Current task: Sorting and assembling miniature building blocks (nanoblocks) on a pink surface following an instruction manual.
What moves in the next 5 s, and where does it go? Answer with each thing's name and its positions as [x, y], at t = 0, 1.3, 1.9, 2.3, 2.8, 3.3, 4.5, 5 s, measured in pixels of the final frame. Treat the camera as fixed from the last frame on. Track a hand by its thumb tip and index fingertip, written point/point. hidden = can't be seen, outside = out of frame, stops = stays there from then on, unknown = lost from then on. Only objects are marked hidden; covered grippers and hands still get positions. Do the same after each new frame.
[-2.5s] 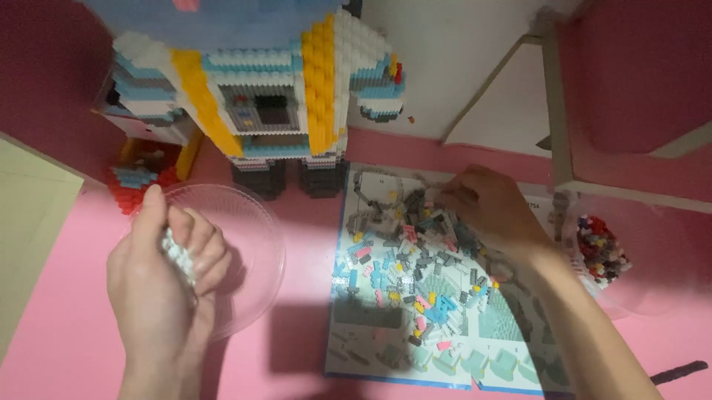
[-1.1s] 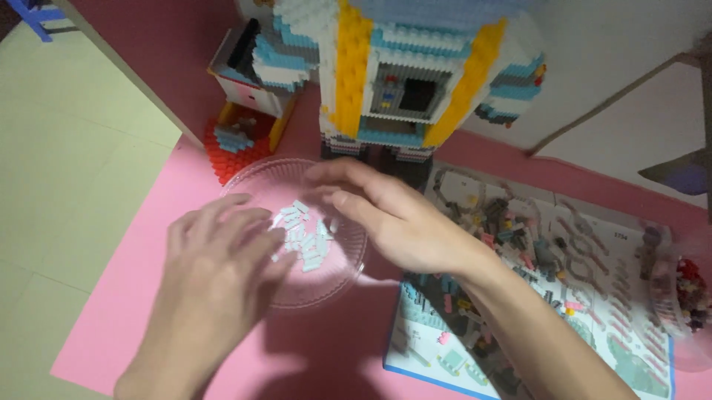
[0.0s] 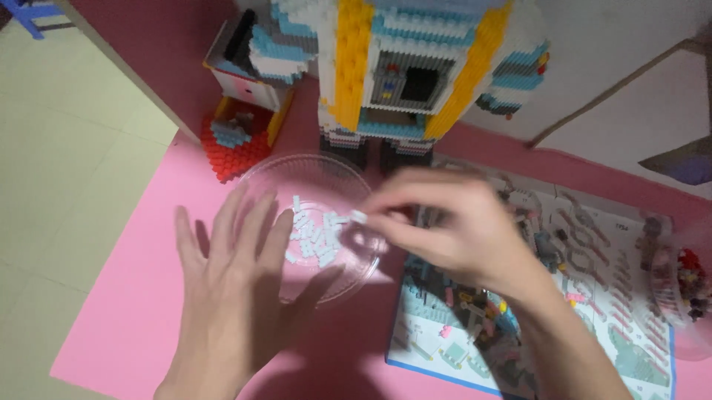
left hand: [341, 275]/[285, 206] [308, 215]/[301, 227] [311, 215]/[295, 235] [293, 201]/[289, 212] [286, 198]/[278, 210] [325, 199]/[300, 208] [404, 323]/[425, 333] [416, 304]/[433, 315]
right hand: [369, 229]/[362, 220] [516, 317]/[513, 313] [524, 324]/[521, 327] [522, 324]/[519, 329] [524, 323]/[524, 331] [483, 337]/[481, 315] [454, 327]/[459, 321] [516, 323]/[510, 321]

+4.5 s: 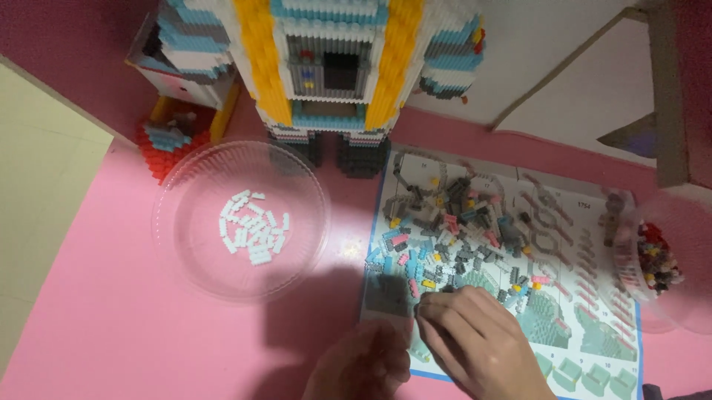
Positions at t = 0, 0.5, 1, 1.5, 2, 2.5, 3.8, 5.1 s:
bunch of tiny white, yellow and blue blocks: hidden hidden hidden [436, 321] hidden hidden [410, 361] hidden
left hand: [374, 320]/[396, 328] [386, 299]/[404, 309] [399, 294]/[398, 337] [452, 280]/[461, 279] [335, 294]/[323, 356] [392, 307]/[399, 337] [412, 316]/[416, 355] [413, 225]/[428, 244]
right hand: [416, 323]/[421, 316] [476, 315]/[469, 313] [474, 258]/[472, 245] [507, 280]/[504, 274] [496, 274]/[494, 258] [492, 275]/[480, 260] [440, 224]/[443, 209] [442, 195]/[432, 188]

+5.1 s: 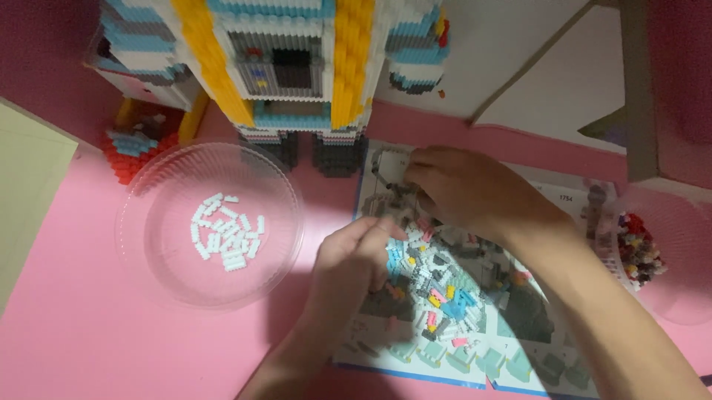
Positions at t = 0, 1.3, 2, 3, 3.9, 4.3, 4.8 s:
bunch of tiny white, yellow and blue blocks: hidden [374, 261] [394, 260] [414, 264] [417, 345] hidden hidden
tiny yellow block: hidden [496, 288] hidden hidden [496, 289] [496, 286] [483, 322]
left hand: [388, 226]/[404, 245] [371, 226]/[390, 227] [397, 218]/[403, 263] [419, 234]/[435, 228] [417, 296]/[443, 324] [444, 315]/[440, 359] [472, 321]/[439, 356]
right hand: [420, 194]/[411, 186] [422, 189]/[414, 185] [478, 238]/[477, 215] [459, 214]/[460, 217] [497, 299]/[506, 291] [491, 293]/[501, 291] [490, 334]/[494, 320]

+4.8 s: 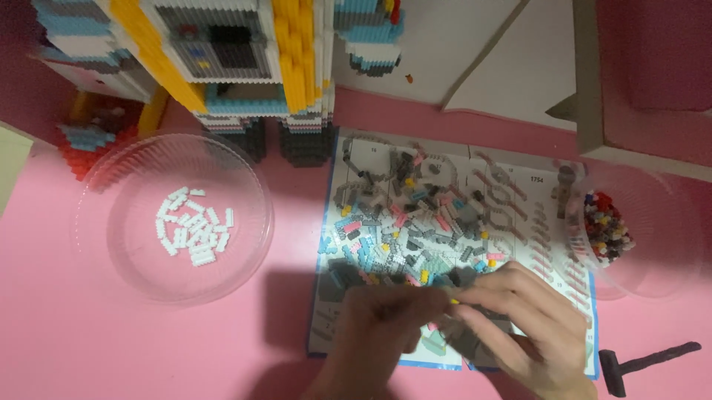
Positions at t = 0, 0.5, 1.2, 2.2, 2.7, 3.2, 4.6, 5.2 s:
tiny yellow block: [454, 301] [444, 267] [439, 254] hidden hidden hidden hidden hidden
left hand: [442, 301]/[409, 337] [438, 272]/[426, 297] [426, 267]/[432, 258] [650, 250]/[654, 232] [502, 237]/[490, 200] [447, 281]/[437, 209] [340, 358]/[335, 343] [425, 357]/[416, 314]
right hand: [457, 311]/[461, 298] [451, 272]/[446, 267] [446, 257]/[438, 257] [707, 283]/[699, 283] [560, 252]/[556, 248] [491, 238]/[492, 227] [492, 258]/[500, 273] [660, 251]/[669, 248]

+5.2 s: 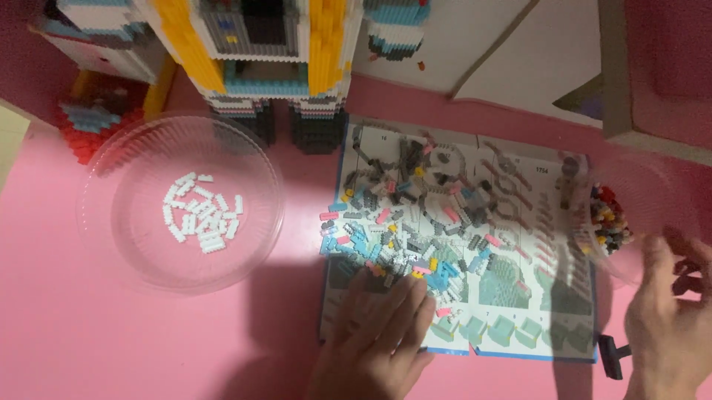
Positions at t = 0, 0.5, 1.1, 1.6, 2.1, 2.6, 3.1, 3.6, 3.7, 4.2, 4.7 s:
left hand: [433, 342]/[426, 300] [415, 293]/[406, 298] [410, 314]/[405, 298] [411, 296]/[403, 302] [450, 321]/[441, 327] [462, 369]/[443, 328] [375, 249]/[378, 256] [387, 252]/[376, 250] [390, 252]/[370, 253] [372, 257]/[377, 256] [370, 247]/[379, 249]
right hand: [658, 240]/[665, 237] [456, 328]/[468, 308] [446, 316]/[454, 309] [479, 306]/[480, 296] [619, 260]/[637, 265] [547, 324]/[538, 324] [448, 245]/[452, 236] [410, 237]/[423, 234] [411, 237]/[421, 233] [471, 224]/[470, 223] [405, 222]/[404, 220]

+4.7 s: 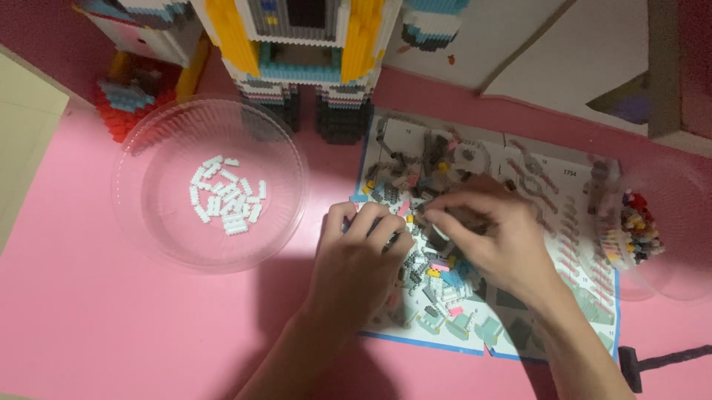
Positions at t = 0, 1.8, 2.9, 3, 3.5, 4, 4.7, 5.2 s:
tiny yellow block: hidden hidden hidden hidden [408, 344] [429, 343] hidden hidden
left hand: [392, 238]/[401, 240] [422, 313]/[424, 289] [448, 281]/[441, 242] [450, 301]/[440, 264] [425, 318]/[416, 336] [440, 350]/[444, 342] [455, 252]/[452, 271] [460, 240]/[446, 248]
right hand: [429, 215]/[427, 213] [492, 308]/[497, 257] [499, 259]/[502, 239] [486, 236]/[485, 223] [478, 296]/[481, 288] [479, 248]/[478, 239] [483, 243]/[483, 239] [475, 242]/[470, 238]

